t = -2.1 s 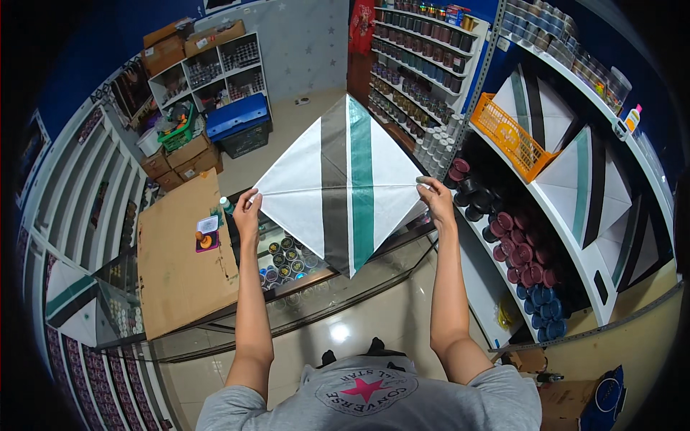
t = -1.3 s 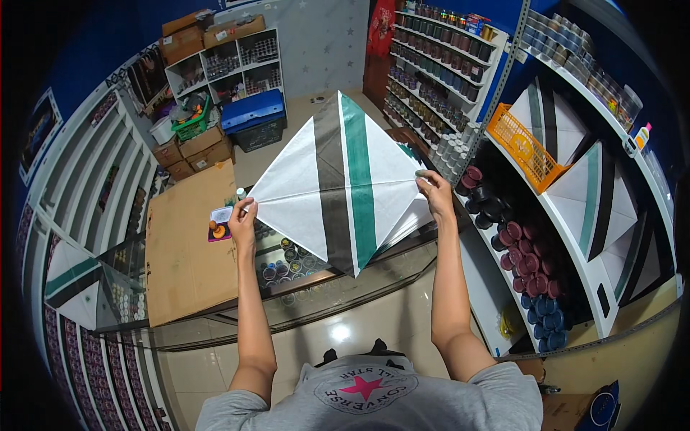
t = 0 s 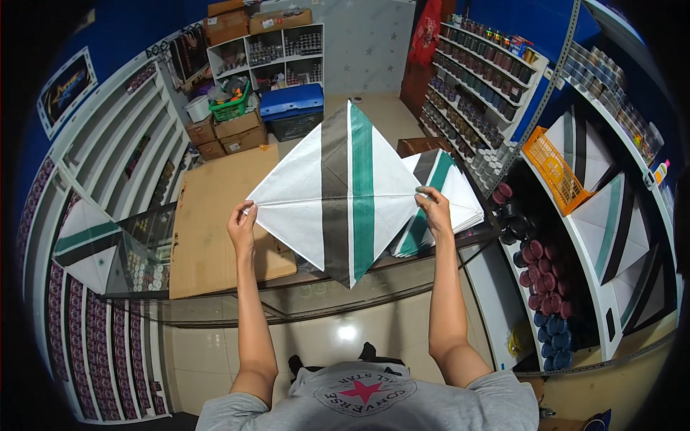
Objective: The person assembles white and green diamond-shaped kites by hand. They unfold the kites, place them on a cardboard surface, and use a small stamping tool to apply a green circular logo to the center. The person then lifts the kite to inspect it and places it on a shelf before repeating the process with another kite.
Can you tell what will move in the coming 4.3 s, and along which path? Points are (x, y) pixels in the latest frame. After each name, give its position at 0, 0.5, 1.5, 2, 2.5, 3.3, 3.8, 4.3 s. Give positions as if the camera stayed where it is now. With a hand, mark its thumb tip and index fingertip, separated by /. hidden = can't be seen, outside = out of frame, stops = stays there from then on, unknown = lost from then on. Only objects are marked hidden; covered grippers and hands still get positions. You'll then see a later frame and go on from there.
white kite with green and black stripes: (343, 196) (270, 205) (241, 209) (214, 210) (184, 215) (180, 197) (188, 197) (183, 211)
left hand: (254, 206)/(252, 202) (195, 223)/(193, 219) (174, 232)/(174, 228) (157, 230)/(158, 227) (139, 235)/(139, 231) (142, 236)/(142, 232) (148, 239)/(148, 235) (146, 226)/(147, 218)
right hand: (415, 197)/(416, 190) (349, 199)/(350, 192) (316, 199)/(315, 192) (282, 196)/(283, 190) (244, 202)/(245, 193) (227, 220)/(228, 210) (234, 221)/(234, 211) (234, 227)/(233, 217)

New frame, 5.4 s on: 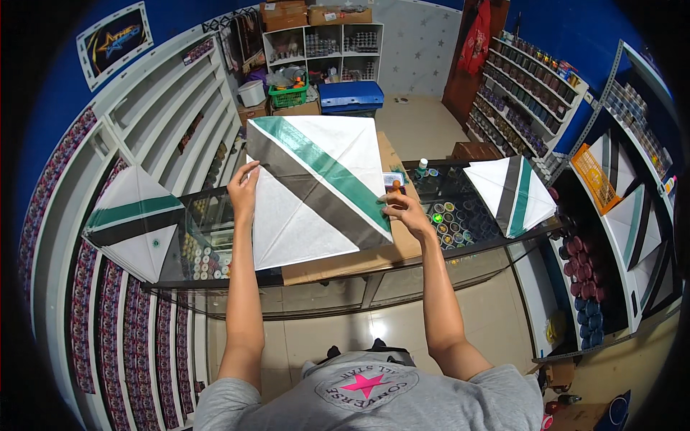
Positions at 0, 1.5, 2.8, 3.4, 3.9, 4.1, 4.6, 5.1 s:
white kite with green and black stripes: (317, 190) (307, 208) (313, 205) stops
small stamp with orange handle: (396, 186) (396, 186) (392, 192) (339, 207) (330, 216) (332, 206) (372, 193) (330, 214)
left hand: (257, 169)/(258, 163) (249, 215)/(246, 208) (301, 228)/(298, 218) stops
right hand: (385, 211)/(381, 202) (371, 185)/(366, 181) (394, 193)/(400, 189) (345, 211)/(348, 205) (334, 223)/(334, 213) (339, 210)/(341, 202) (374, 197)/(378, 192) (335, 219)/(336, 212)

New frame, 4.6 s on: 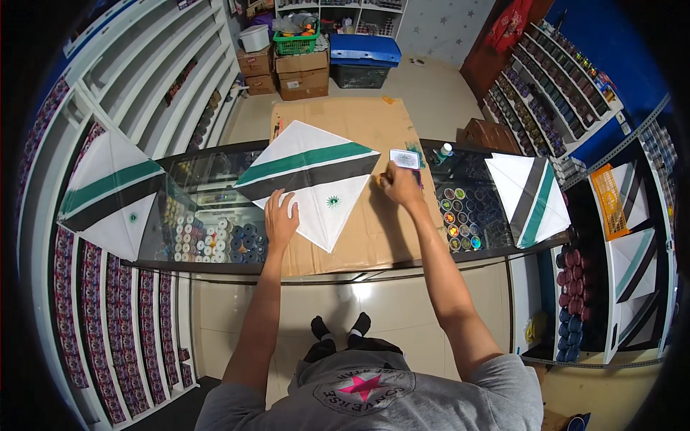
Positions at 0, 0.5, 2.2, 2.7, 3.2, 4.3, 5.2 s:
small stamp with orange handle: (385, 181) (331, 200) (332, 200) (332, 200) (331, 199) (333, 200) (412, 171)
right hand: (384, 178)/(389, 174) (335, 199)/(337, 190) (334, 198)/(338, 192) (334, 197)/(339, 191) (334, 198)/(338, 192) (334, 202)/(335, 188) (409, 170)/(416, 167)

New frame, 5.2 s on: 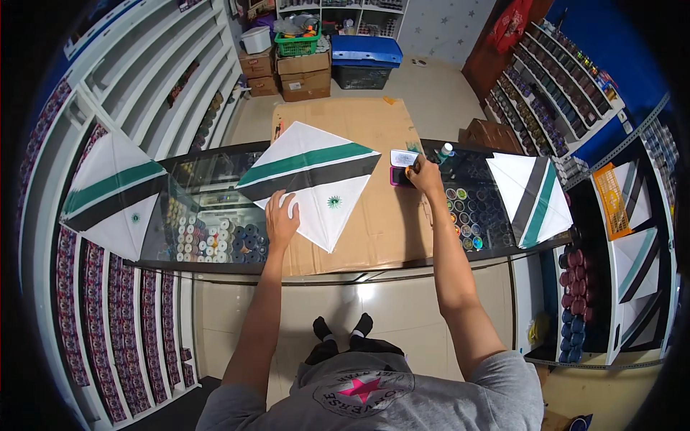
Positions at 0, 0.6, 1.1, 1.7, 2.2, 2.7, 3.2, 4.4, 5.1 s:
white kite with green and black stripes: (310, 180) (311, 180) (312, 179) (307, 182) (305, 150) (309, 138) (288, 139) (215, 157) (178, 174)
left hand: (296, 206)/(293, 194) (293, 205)/(291, 194) (251, 187)/(250, 177) (240, 188)/(243, 179) (222, 166)/(223, 158) (212, 162)/(213, 152) (190, 164)/(192, 157) (141, 182)/(143, 177) (111, 195)/(113, 190)
right hand: (410, 170)/(417, 167) (405, 171)/(418, 162) (367, 158)/(371, 146) (371, 154)/(370, 147) (389, 128)/(390, 122) (408, 123)/(404, 117) (393, 119)/(393, 112) (315, 123)/(315, 115) (245, 116)/(250, 103)

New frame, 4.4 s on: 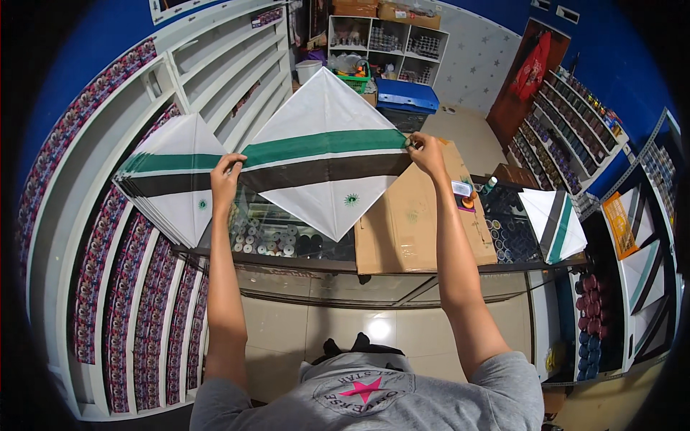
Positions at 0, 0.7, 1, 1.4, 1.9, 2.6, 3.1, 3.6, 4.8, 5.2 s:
white kite with green and black stripes: (327, 157) (295, 161) (268, 168) (243, 176) (224, 180) (194, 182) (188, 180) (186, 182) (182, 179) (182, 179)
left hand: (239, 163)/(243, 159) (206, 164)/(210, 160) (189, 162)/(194, 158) (173, 165)/(178, 160) (158, 160)/(160, 156) (141, 169)/(143, 165) (140, 171)/(142, 167) (138, 172)/(141, 168) (213, 165)/(214, 155) (300, 178)/(299, 165)
right hand: (410, 147)/(410, 141) (363, 129)/(367, 120) (306, 111)/(306, 98) (281, 116)/(280, 109) (260, 114)/(262, 107) (222, 118)/(218, 114) (208, 116)/(207, 113) (204, 118)/(202, 116) (306, 159)/(310, 150) (371, 178)/(374, 169)

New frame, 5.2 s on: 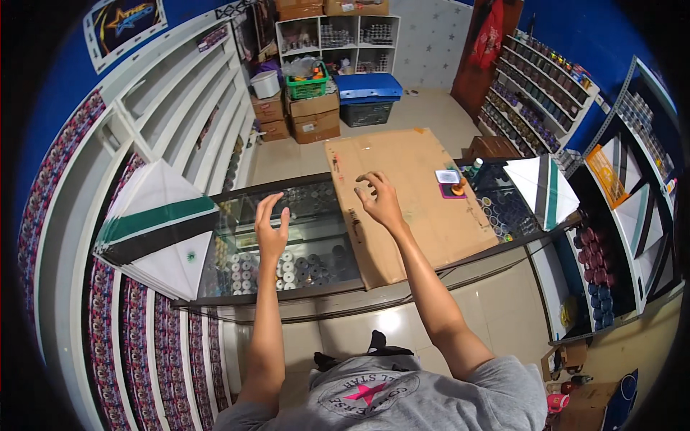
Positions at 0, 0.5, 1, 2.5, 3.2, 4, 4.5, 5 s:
left hand: (285, 209)/(281, 195) (329, 204)/(324, 189) (356, 245)/(357, 234) (401, 348)/(400, 351) (425, 342)/(424, 345) (443, 333)/(443, 335) (446, 328)/(443, 329) (467, 318)/(465, 318)
right hand: (359, 191)/(360, 181) (394, 193)/(395, 182) (425, 236)/(428, 227) (449, 346)/(447, 352) (471, 343)/(469, 343) (489, 338)/(485, 338) (494, 332)/(492, 332) (514, 319)/(512, 320)

